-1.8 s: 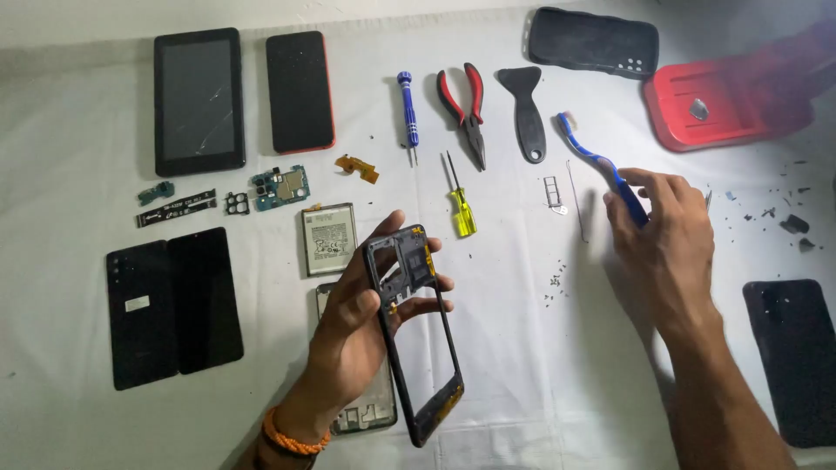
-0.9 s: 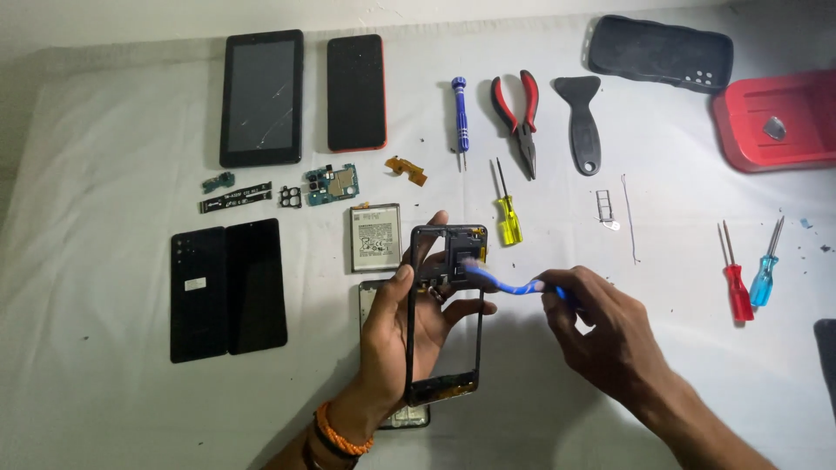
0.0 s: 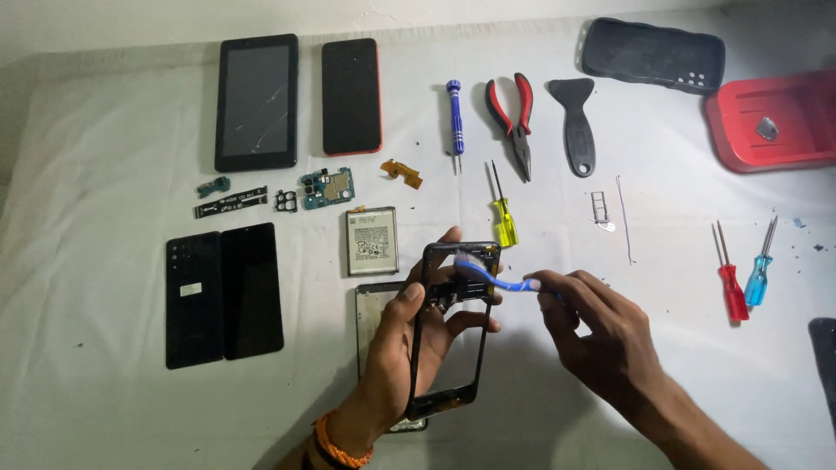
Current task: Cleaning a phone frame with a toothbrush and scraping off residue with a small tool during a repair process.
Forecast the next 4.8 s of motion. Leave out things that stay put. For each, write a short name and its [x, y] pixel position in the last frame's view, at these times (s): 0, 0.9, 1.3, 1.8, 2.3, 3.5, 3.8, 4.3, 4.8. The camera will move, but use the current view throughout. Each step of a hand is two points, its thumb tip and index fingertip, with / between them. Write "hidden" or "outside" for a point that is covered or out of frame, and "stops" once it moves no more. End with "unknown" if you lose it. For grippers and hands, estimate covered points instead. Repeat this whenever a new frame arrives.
black hollow phone frame: [452, 329] [447, 330] [468, 348] [493, 375] [496, 376] [499, 377] [497, 379] [487, 370] [471, 354]
blue toothbrush: [525, 286] [551, 280] [583, 249] [579, 262] [588, 260] [591, 255] [592, 260] [611, 261] [535, 292]
left hand: [417, 284]/[455, 231] [419, 293]/[459, 238] [445, 308]/[486, 256] [490, 329]/[529, 291] [493, 327]/[531, 295] [490, 331]/[542, 321] [488, 331]/[532, 298] [471, 314]/[512, 279] [448, 299]/[480, 251]
right hand: [548, 292]/[533, 280] [566, 290]/[551, 285] [574, 283]/[549, 276] [540, 305]/[543, 312] [541, 307]/[536, 309] [541, 307]/[539, 315] [555, 301]/[534, 306] [615, 274]/[557, 293] [548, 305]/[537, 282]

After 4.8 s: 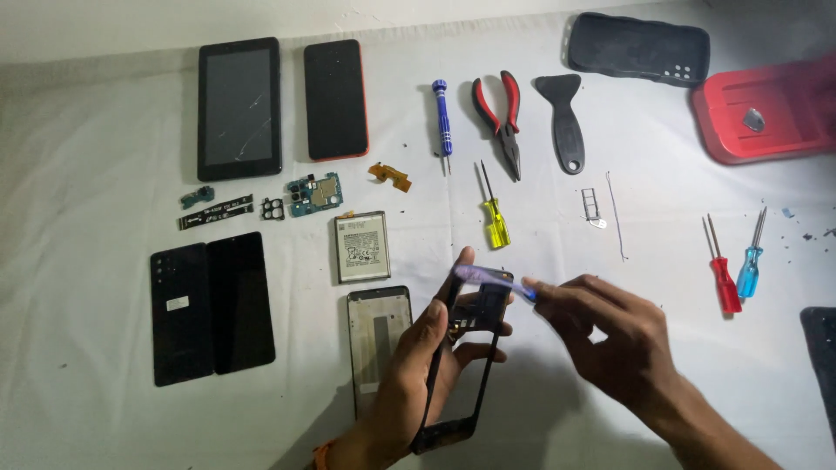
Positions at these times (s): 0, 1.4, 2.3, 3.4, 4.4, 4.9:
black hollow phone frame: [462, 359] [413, 321] [423, 330] [405, 313] [399, 318] [420, 329]
blue toothbrush: [526, 292] [520, 319] [528, 309] [483, 385] [487, 364] [482, 347]
left hand: [437, 304]/[469, 253] [355, 263]/[399, 216] [367, 267]/[411, 221] [343, 266]/[378, 214] [334, 274]/[368, 217] [367, 275]/[403, 225]
right hand: [539, 305]/[528, 282] [531, 326]/[513, 307] [540, 315]/[522, 299] [502, 383]/[472, 369] [503, 363]/[483, 349] [498, 348]/[475, 334]

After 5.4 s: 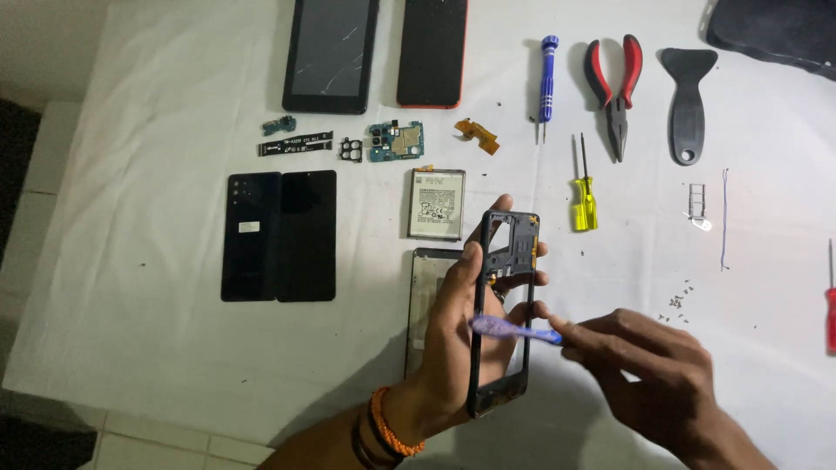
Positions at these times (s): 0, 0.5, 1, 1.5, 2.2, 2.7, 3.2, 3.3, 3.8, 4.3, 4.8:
black hollow phone frame: [504, 311] [509, 321] [504, 318] [506, 321] [509, 313] [502, 297] [511, 305] [512, 305] [549, 334] [577, 342] [555, 335]
blue toothbrush: [555, 337] [559, 342] [558, 339] [555, 354] [575, 327] [741, 225] [807, 206] [799, 207] stops
small yellow screwdriver: [584, 195] [584, 195] [584, 195] [584, 195] [584, 195] [584, 195] [584, 195] [584, 195] [584, 195] [628, 194] [647, 298]
left hand: [471, 247]/[510, 200] [489, 258]/[524, 217] [485, 251]/[516, 211] [486, 254]/[518, 216] [472, 243]/[517, 204] [457, 230]/[497, 191] [470, 239]/[515, 197] [472, 240]/[516, 196] [516, 272]/[555, 231] [563, 294]/[551, 238] [550, 318]/[565, 254]
right hand: [565, 347]/[553, 324] [579, 345]/[558, 330] [580, 339]/[556, 329] [573, 358]/[553, 340] [591, 330]/[579, 316] [743, 241]/[743, 237] [817, 229]/[831, 194] [807, 229]/[821, 203] [606, 198]/[611, 176] [619, 196]/[621, 159] [639, 299]/[626, 281]

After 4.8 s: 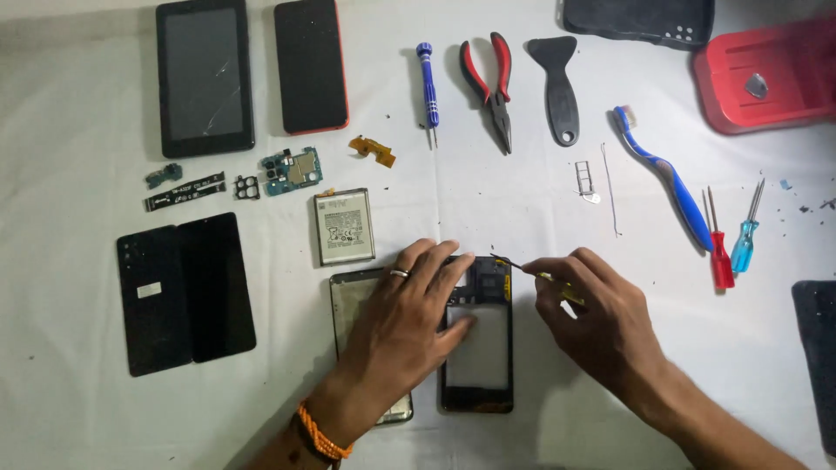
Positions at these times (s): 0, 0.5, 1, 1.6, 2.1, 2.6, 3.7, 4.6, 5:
black hollow phone frame: [475, 334] [471, 330] [470, 330] [468, 327] [469, 326] [469, 324] [460, 317] [449, 304] [447, 301]
small yellow screwdriver: [550, 281] [539, 302] [535, 295] [532, 294] [535, 295] [533, 292] [563, 283] [585, 360] [568, 362]
left hand: [470, 319]/[469, 254] [470, 311]/[463, 252] [468, 307]/[462, 254] [466, 307]/[464, 251] [467, 305]/[465, 252] [466, 304]/[464, 254] [455, 296]/[470, 247] [505, 333]/[507, 274] [497, 325]/[508, 297]
right hand: [544, 282]/[530, 269] [523, 290]/[509, 279] [527, 282]/[509, 277] [518, 285]/[501, 277] [529, 286]/[508, 274] [527, 286]/[507, 277] [556, 276]/[532, 266] [563, 341]/[550, 317] [558, 342]/[542, 321]

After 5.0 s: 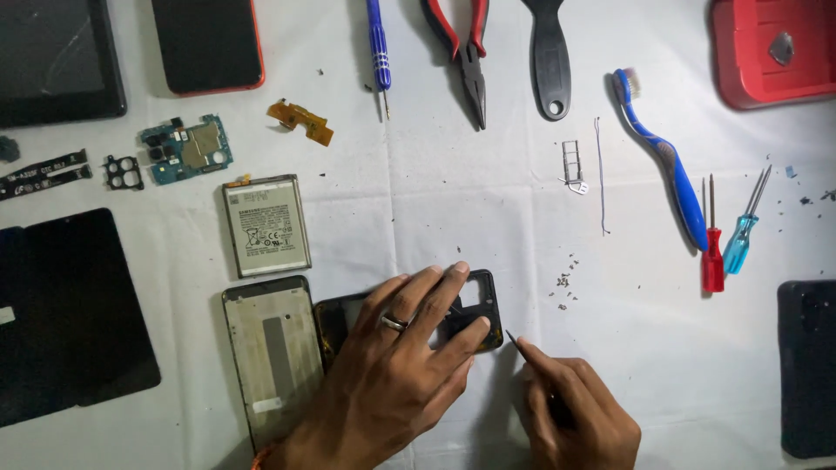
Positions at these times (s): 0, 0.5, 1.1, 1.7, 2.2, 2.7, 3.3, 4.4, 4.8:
small yellow screwdriver: [549, 389] [535, 380] [534, 376] [531, 371] [537, 381] [530, 371] [528, 360] [527, 365] [530, 369]
right hand: [537, 362]/[520, 340] [525, 355]/[509, 344] [517, 354]/[510, 335] [516, 346]/[507, 332] [520, 365]/[510, 346] [516, 350]/[509, 336] [514, 336]/[505, 326] [514, 342]/[504, 332] [510, 346]/[504, 337]

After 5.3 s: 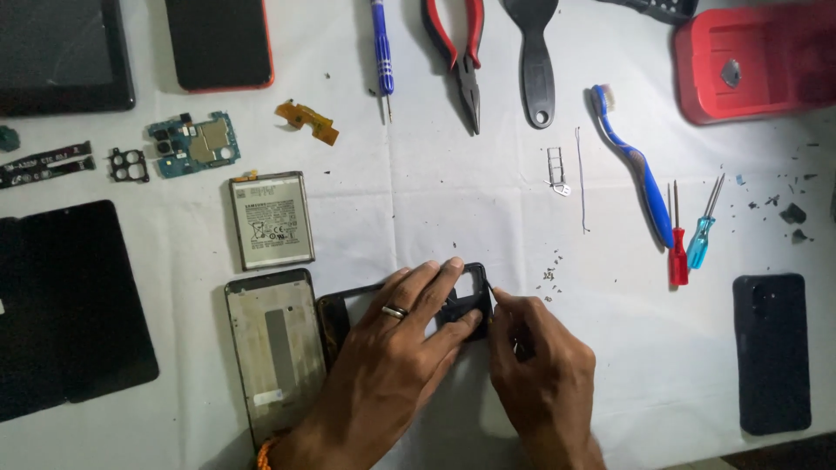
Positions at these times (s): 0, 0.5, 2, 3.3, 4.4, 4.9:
small yellow screwdriver: [515, 333] [519, 347] [519, 348] [520, 353] stops
right hand: [500, 310]/[494, 301] [507, 327]/[498, 319] [503, 332]/[499, 318] [504, 337]/[500, 327] stops

